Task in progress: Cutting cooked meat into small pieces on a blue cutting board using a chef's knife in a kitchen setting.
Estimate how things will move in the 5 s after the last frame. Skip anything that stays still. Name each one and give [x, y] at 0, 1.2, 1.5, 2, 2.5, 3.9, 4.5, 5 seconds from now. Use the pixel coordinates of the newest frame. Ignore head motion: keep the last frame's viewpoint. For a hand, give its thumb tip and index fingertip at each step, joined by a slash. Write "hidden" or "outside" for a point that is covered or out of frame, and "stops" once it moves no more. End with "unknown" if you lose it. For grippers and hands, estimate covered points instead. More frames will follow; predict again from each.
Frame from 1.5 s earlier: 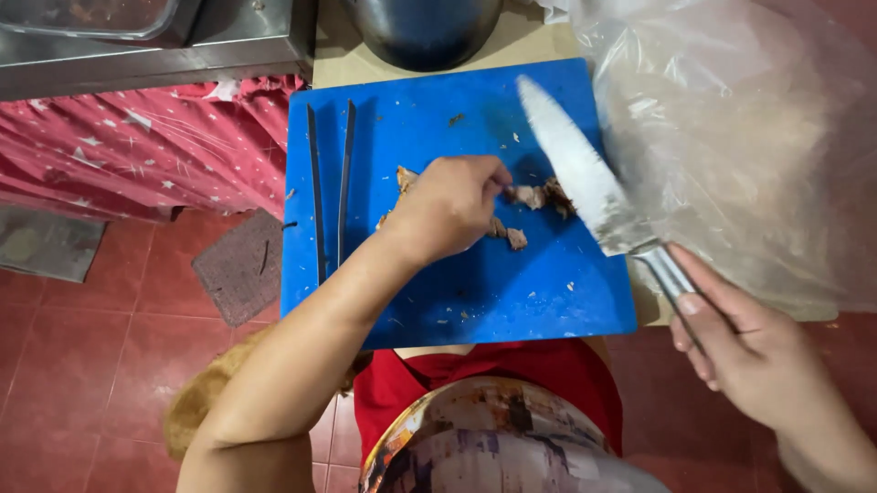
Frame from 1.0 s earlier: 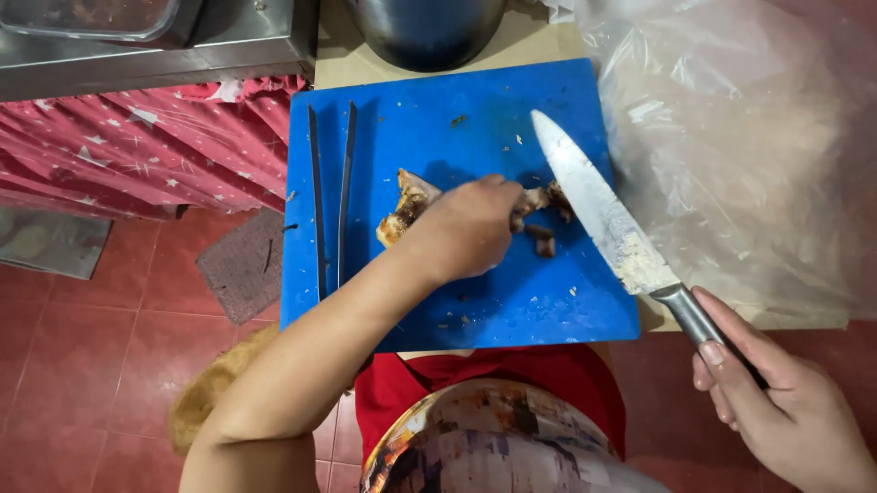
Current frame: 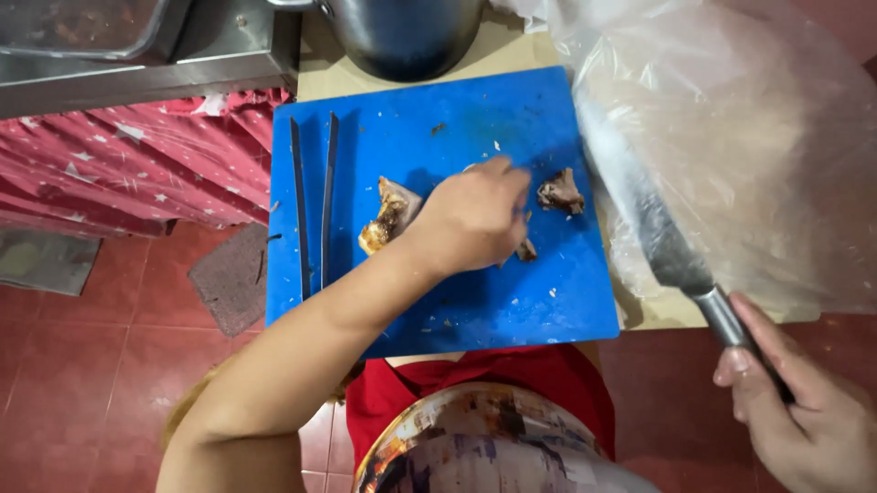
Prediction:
steel chef's knife: [669, 251] [592, 241] [580, 228] [637, 235] [613, 236] [617, 205] [635, 253] [602, 247]
pile of chopped meat pieces: [541, 208] [525, 211] [524, 209] [505, 220] [505, 220] [505, 220] [505, 220] [529, 217]
left hand: [519, 214]/[513, 204] [519, 200]/[527, 193] [529, 201]/[536, 155] [528, 218]/[538, 146] [518, 170]/[513, 162] [512, 159]/[524, 133] [476, 209]/[459, 212] [534, 197]/[532, 184]
right hand: [740, 354]/[741, 292] [661, 327]/[646, 261] [635, 308]/[620, 245] [708, 334]/[699, 270] [668, 325]/[666, 266] [680, 296]/[675, 240] [717, 349]/[712, 285] [659, 340]/[650, 275]

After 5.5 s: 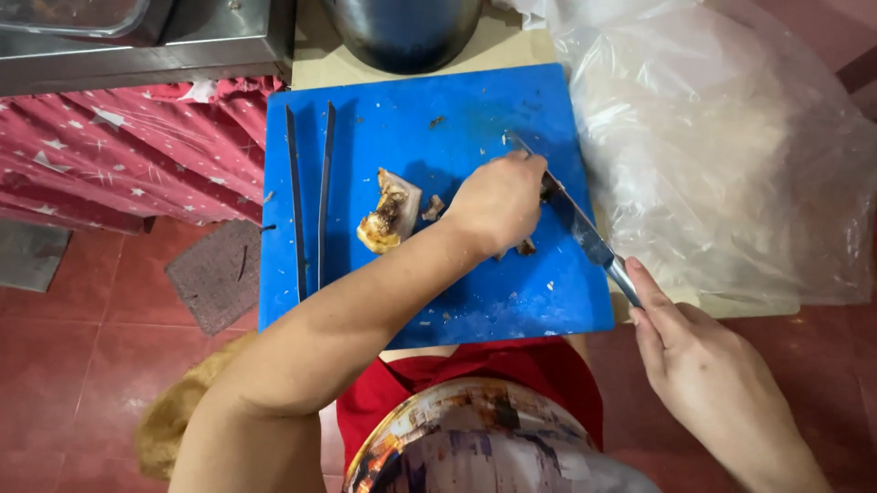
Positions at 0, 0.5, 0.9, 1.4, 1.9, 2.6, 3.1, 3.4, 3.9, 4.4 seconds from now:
steel chef's knife: [589, 238] [584, 243] [604, 261] [611, 217] [596, 257] [582, 275] [611, 275] [592, 293] [571, 329] [549, 338]
pile of chopped meat pieces: [529, 214] [529, 214] [527, 218] [526, 211] [520, 221] [502, 227] stops
left hand: [524, 191]/[532, 190] [523, 194]/[529, 183] [520, 192]/[527, 189] [524, 212]/[523, 187] [500, 184]/[515, 163] [457, 197]/[472, 190] [522, 276]/[497, 220] [499, 270]/[481, 239] [494, 301]/[473, 272] [483, 297]/[473, 275]
right hand: [638, 328]/[631, 262] [627, 337]/[621, 270] [665, 361]/[657, 290] [666, 323]/[670, 271] [662, 353]/[648, 284] [664, 365]/[645, 299] [686, 373]/[679, 311] [681, 401]/[673, 347] [650, 432]/[641, 371] [627, 434]/[605, 366]

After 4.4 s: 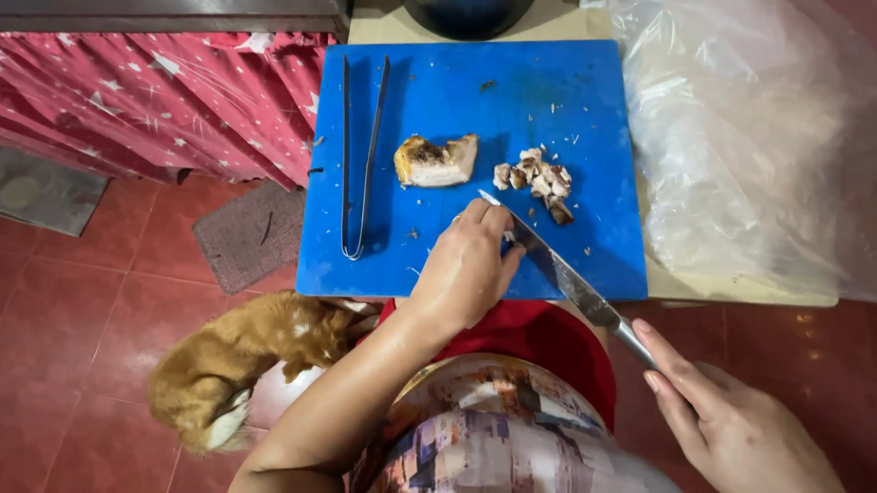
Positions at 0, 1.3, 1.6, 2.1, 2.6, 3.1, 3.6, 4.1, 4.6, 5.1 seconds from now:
steel chef's knife: [582, 294] [648, 249] [672, 237] [678, 228] [680, 199] [652, 158] [626, 189] [656, 183] [631, 230] [595, 266]
pile of chopped meat pieces: [537, 182] [550, 184] [557, 194] [566, 187] [564, 184] [542, 179] [542, 179] [542, 179] [550, 190] [556, 207]
left hand: [519, 251]/[512, 228] [519, 157]/[536, 146] [563, 212]/[560, 217] [567, 195]/[568, 195] [602, 171]/[590, 174] [539, 125]/[529, 125] [574, 152]/[561, 138] [546, 132]/[553, 145] [554, 163]/[547, 124] [585, 229]/[555, 138]
right hand: [653, 391]/[638, 322] [721, 346]/[708, 275] [732, 328]/[725, 268] [730, 323]/[732, 262] [722, 295]/[731, 235] [694, 259]/[704, 206] [680, 266]/[674, 210] [724, 268]/[717, 213] [702, 307]/[688, 253] [652, 342]/[642, 288]

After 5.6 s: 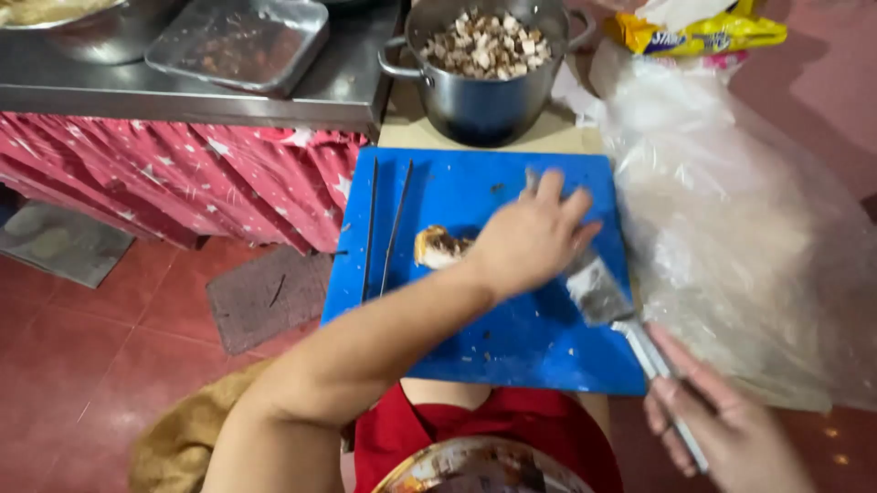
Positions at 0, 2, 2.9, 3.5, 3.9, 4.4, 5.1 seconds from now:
steel chef's knife: [599, 293] [640, 241] [628, 262] [608, 288] [581, 299] [539, 266] [552, 288]
large chunk of cooked meat: [444, 248] [444, 248] [454, 252] [510, 261] [513, 262] [513, 262] [517, 270]
pile of chopped meat pieces: [559, 246] [483, 45] [483, 45] hidden hidden hidden hidden
left hand: [600, 229]/[578, 204] [562, 113]/[566, 107] [449, 257]/[452, 241] [526, 288]/[501, 230] [527, 287]/[506, 239] [519, 284]/[505, 242] [523, 289]/[515, 237]
right hand: [664, 385]/[653, 322] [644, 333]/[638, 307] [632, 370]/[631, 340] [629, 328]/[633, 343] [604, 338]/[630, 353] [547, 295]/[565, 304] [563, 323]/[575, 328]

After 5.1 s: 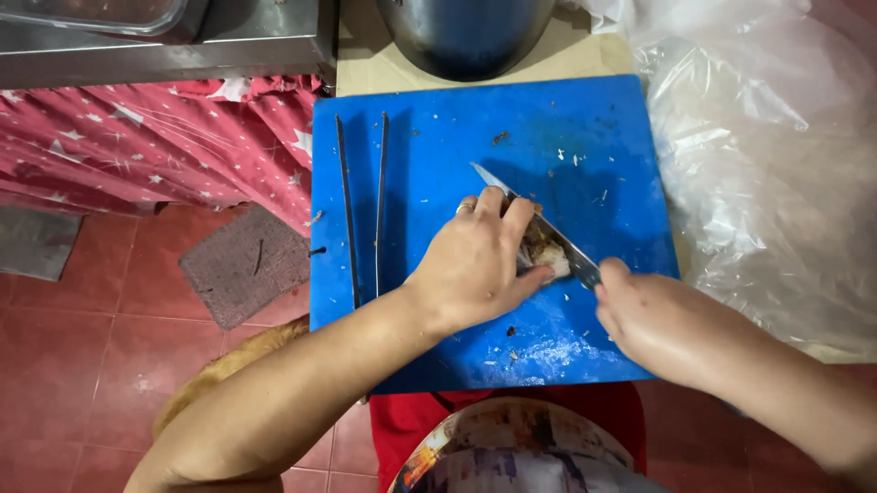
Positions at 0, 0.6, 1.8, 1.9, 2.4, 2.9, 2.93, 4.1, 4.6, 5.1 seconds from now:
steel chef's knife: [580, 264] [590, 263] [607, 270] [607, 267] [647, 260] [657, 287] [662, 285] [688, 240] [656, 250] [678, 235]
large chunk of cooked meat: [537, 249] [523, 270] stops
small strip of cooked meat: hidden hidden [538, 218] [523, 203] [580, 183] [576, 170] [577, 172] [600, 158] [599, 170] [577, 174]
left hand: [550, 277]/[533, 212] [573, 168]/[569, 159] [579, 238]/[523, 210] [567, 225]/[515, 223] [563, 201]/[557, 170] [588, 182]/[551, 167] [588, 189]/[557, 161] [578, 172]/[588, 175] [586, 195]/[580, 180] [570, 162]/[556, 174]
right hand: [597, 307]/[611, 309] [603, 300]/[625, 304] [613, 274]/[619, 293] [610, 271]/[615, 293] [657, 263]/[646, 299] [674, 351]/[671, 276] [682, 345]/[680, 269] [704, 282]/[700, 197] [665, 286]/[652, 209] [691, 281]/[688, 198]

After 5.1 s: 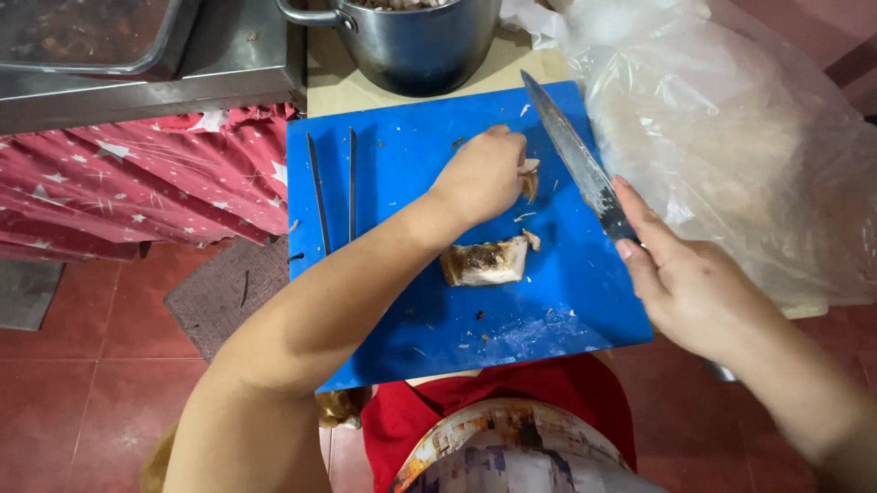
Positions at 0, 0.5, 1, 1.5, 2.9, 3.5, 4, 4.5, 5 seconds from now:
steel chef's knife: [611, 212] [617, 202] [600, 226] [612, 215] [636, 245] [649, 282] [639, 273] [648, 240] [656, 247]
small strip of cooked meat: [528, 173] [530, 167] [531, 160] [528, 171] [521, 157] [531, 183] [526, 176] [529, 171] [554, 167]
left hand: [521, 163]/[509, 174] [523, 176]/[518, 170] [507, 168]/[519, 167] [521, 185]/[515, 168] [503, 150]/[532, 151] [512, 172]/[521, 173] [513, 199]/[518, 175] [537, 184]/[528, 165] [554, 142]/[566, 164]
right hand: [626, 251]/[617, 180] [632, 232]/[620, 162] [615, 256]/[594, 193] [627, 247]/[617, 179] [658, 268]/[642, 205] [669, 313]/[651, 247] [665, 295]/[647, 242] [664, 280]/[661, 219] [685, 287]/[674, 227]

